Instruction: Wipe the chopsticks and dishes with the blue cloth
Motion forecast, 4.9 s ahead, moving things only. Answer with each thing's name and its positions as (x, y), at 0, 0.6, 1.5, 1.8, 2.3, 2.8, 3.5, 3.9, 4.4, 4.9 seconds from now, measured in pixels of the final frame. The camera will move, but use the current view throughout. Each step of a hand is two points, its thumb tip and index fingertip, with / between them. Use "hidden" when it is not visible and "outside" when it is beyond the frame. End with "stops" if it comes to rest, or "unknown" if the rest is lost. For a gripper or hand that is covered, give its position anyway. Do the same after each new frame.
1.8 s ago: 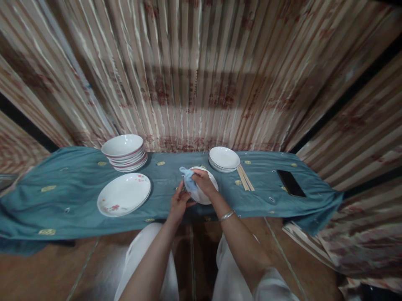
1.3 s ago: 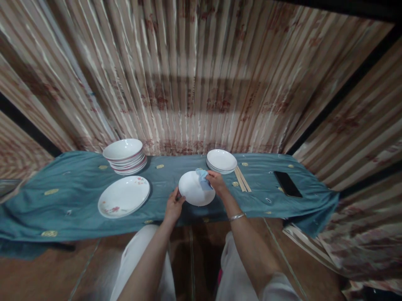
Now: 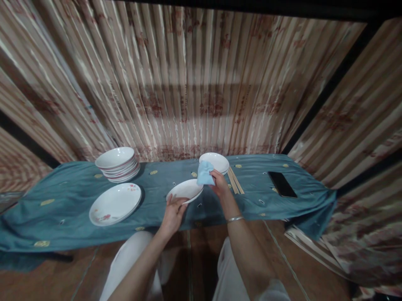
small white dish: (185, 192) (187, 184) (181, 186) (179, 187) (177, 188) (178, 188) (182, 184) (183, 184) (179, 186) (178, 187)
light blue cloth: (205, 173) (201, 168) (177, 169) (186, 168) (188, 175) (178, 184) (178, 174) (190, 170) (193, 177) (192, 183)
left hand: (189, 204)/(191, 202) (178, 185)/(177, 186) (169, 183)/(171, 184) (167, 184)/(169, 183) (163, 187)/(167, 184) (163, 189)/(167, 186) (168, 184)/(170, 181) (169, 184)/(172, 181) (165, 186)/(168, 182) (163, 187)/(168, 184)
right hand: (208, 173)/(206, 171) (204, 165)/(201, 164) (177, 176)/(175, 168) (186, 175)/(186, 167) (189, 183)/(188, 174) (176, 196)/(174, 186) (176, 184)/(175, 172) (189, 176)/(190, 166) (190, 183)/(193, 174) (187, 190)/(192, 181)

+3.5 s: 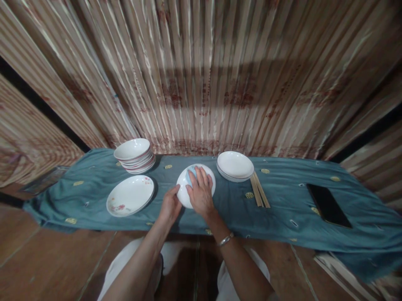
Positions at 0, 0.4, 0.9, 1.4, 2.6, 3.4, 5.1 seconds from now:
light blue cloth: (191, 174) (206, 170) (208, 177) (206, 185) (190, 206) (190, 174) hidden
right hand: (189, 185)/(188, 172) (204, 178)/(206, 166) (204, 185)/(209, 174) (200, 192)/(206, 182) (187, 219)/(189, 200) (191, 187)/(187, 173) unknown

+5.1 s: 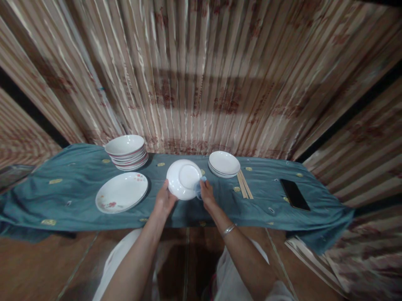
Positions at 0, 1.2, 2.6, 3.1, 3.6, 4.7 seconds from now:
light blue cloth: hidden hidden (182, 183) (181, 183) (182, 186) (195, 189)
left hand: (168, 180)/(173, 175) (173, 182)/(171, 182) (177, 182)/(180, 184) (173, 181)/(178, 188) (179, 185)/(180, 183) (182, 185)/(182, 186)

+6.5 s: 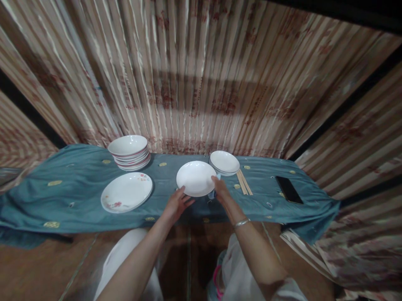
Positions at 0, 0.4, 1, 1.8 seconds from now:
small white dish: (196, 179) (190, 184) (192, 186) (196, 186)
light blue cloth: (215, 186) (215, 178) (198, 187) (201, 179)
left hand: (186, 187)/(187, 187) (182, 193)/(182, 189) (186, 193)/(187, 189) (191, 197)/(181, 183)
right hand: (211, 177)/(207, 180) (214, 177)/(208, 185) (192, 195)/(198, 184) (205, 182)/(204, 177)

